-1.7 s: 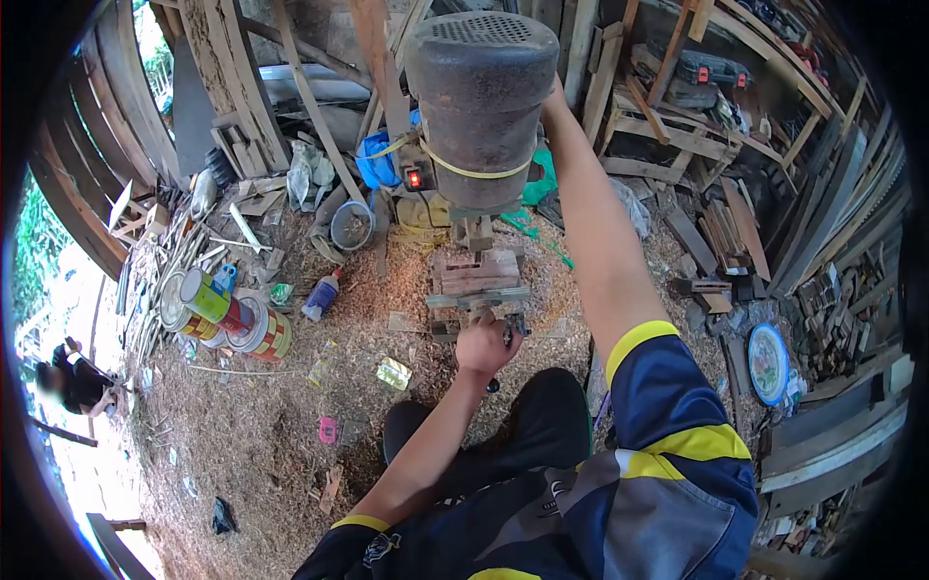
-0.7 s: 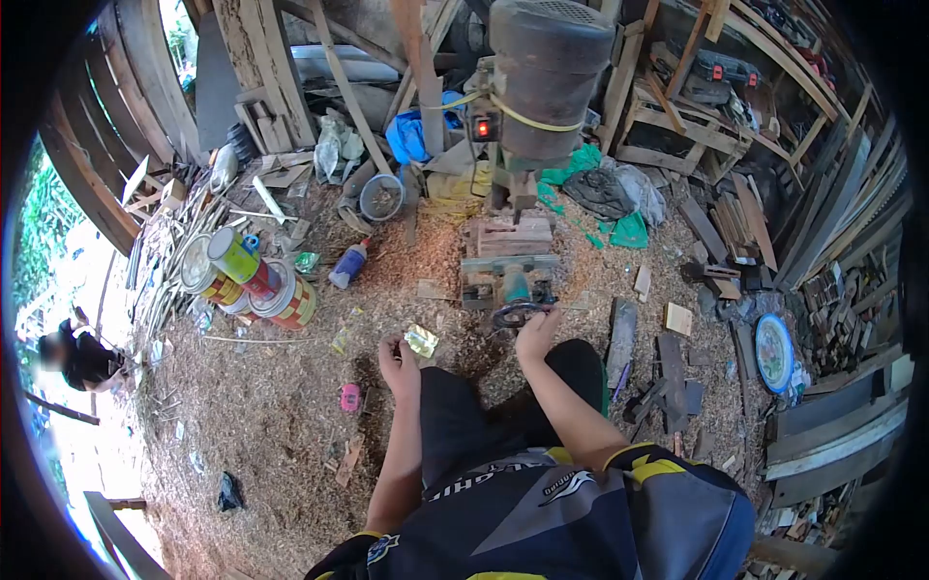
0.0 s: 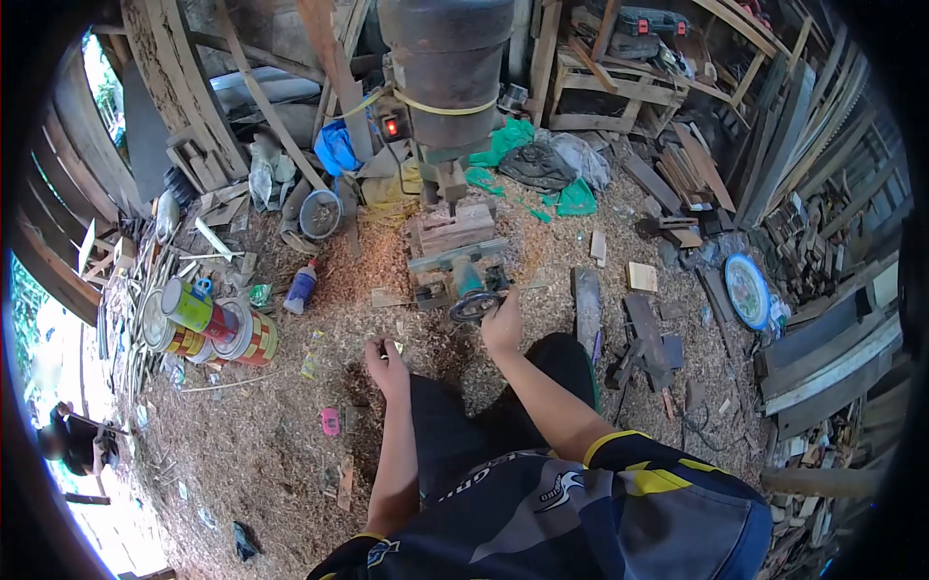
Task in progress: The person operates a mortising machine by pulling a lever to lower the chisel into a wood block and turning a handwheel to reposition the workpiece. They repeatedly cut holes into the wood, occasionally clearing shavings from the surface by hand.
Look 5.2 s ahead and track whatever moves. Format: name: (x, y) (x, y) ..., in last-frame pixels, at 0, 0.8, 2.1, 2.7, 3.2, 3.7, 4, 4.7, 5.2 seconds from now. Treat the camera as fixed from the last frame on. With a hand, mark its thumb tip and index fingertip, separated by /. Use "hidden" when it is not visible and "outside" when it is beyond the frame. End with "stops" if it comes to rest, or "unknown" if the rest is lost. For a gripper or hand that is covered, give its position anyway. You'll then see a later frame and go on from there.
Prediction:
long green feed lever: hidden hidden hidden (463, 60) (463, 60) (470, 60) (475, 34) (480, 29) (515, 34)
black handwheel: (476, 306) (493, 298) (503, 310) (520, 306) (520, 255) hidden hidden hidden (517, 270)
left hand: (386, 340)/(388, 340) (477, 308)/(469, 298) (487, 303)/(476, 300) (517, 262)/(504, 272) (535, 266)/(523, 267) (537, 263)/(526, 266) (537, 272)/(528, 272) (536, 274)/(530, 274) (532, 285)/(524, 287)
right hand: (496, 308)/(512, 290) (532, 305)/(546, 288) (543, 309)/(550, 297) (550, 265)/(543, 263) (510, 54)/(504, 51) outside outside outside outside

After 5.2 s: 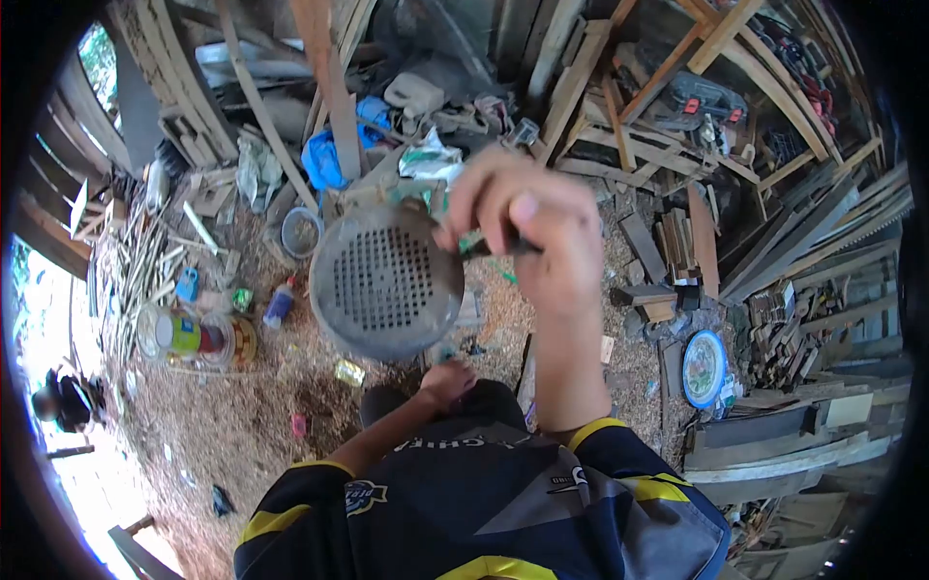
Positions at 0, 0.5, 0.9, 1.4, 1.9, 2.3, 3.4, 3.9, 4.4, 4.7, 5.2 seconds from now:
long green feed lever: (486, 246) (481, 255) (533, 350) (480, 362) (474, 351) (470, 351) (476, 293) hidden hidden hidden hidden
black handwheel: (462, 374) (450, 383) (453, 390) (454, 388) (454, 382) stops
left hand: (474, 382)/(468, 379) (446, 363)/(444, 377) (446, 365)/(443, 378) (448, 366)/(445, 377) (447, 359)/(442, 374) (448, 361)/(443, 375) (449, 367)/(444, 376) (446, 363)/(442, 374) (442, 365)/(439, 376) (426, 375)/(428, 378) (427, 379)/(427, 378)
right hand: (517, 192)/(492, 242) (520, 193)/(507, 248) (516, 442)/(501, 438) (502, 497)/(495, 466) (484, 475)/(483, 459) (482, 471)/(484, 455) (549, 304)/(510, 341) (459, 72)/(449, 67) (505, 271)/(499, 269) (481, 356)/(474, 361) (475, 363)/(464, 371)

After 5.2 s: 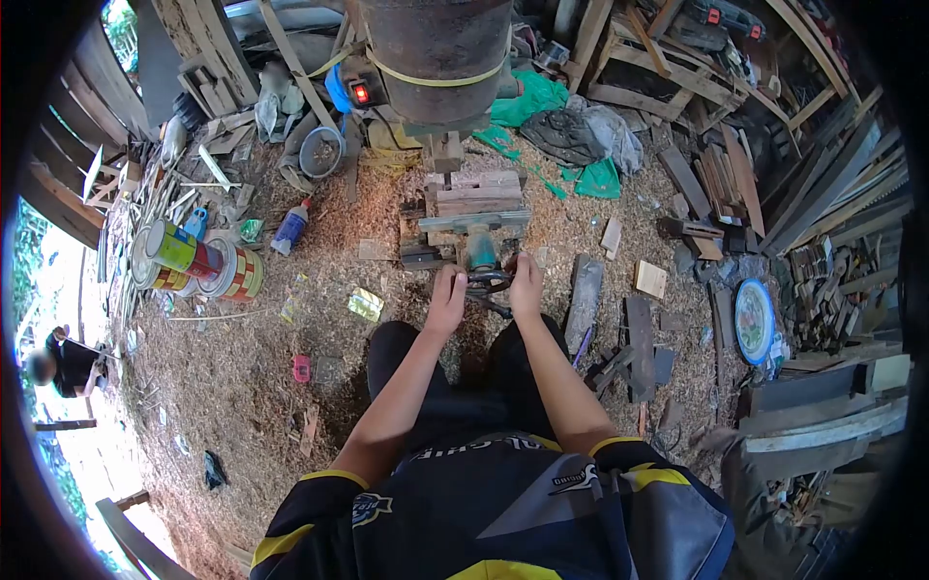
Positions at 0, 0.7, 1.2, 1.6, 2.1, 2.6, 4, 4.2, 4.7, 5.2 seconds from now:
long green feed lever: hidden hidden hidden hidden hidden (492, 7) outside outside outside hidden
black handwheel: (486, 281) (487, 282) (484, 290) (484, 291) (485, 288) (502, 262) (507, 280) (503, 281) (502, 271) hidden
left hand: (462, 275)/(461, 277) (463, 275)/(461, 278) (461, 276)/(461, 280) (463, 277)/(462, 282) (464, 275)/(463, 279) (528, 269)/(520, 259) (524, 281)/(516, 280) stops
right hand: (522, 252)/(509, 267) (516, 280)/(515, 285) (523, 271)/(545, 269) (522, 271)/(544, 269) (522, 271)/(543, 269) (587, 177)/(579, 175) outside outside outside unknown

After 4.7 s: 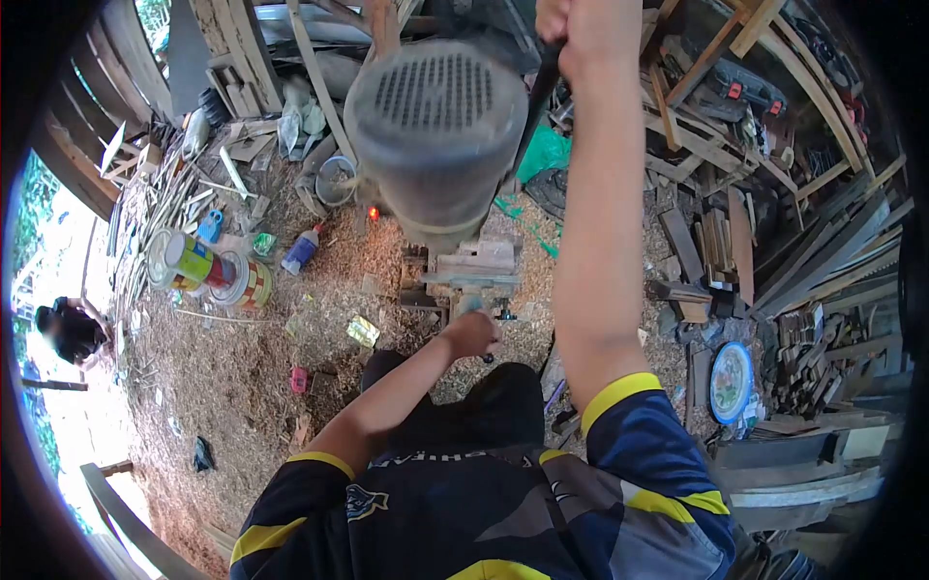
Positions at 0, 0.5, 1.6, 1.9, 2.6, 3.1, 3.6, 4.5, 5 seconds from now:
long green feed lever: (537, 101) hidden (512, 283) (539, 203) hidden hidden hidden hidden hidden
black handwheel: (485, 332) hidden (479, 338) (478, 341) (478, 335) (474, 335) (476, 342) (474, 340) (468, 343)

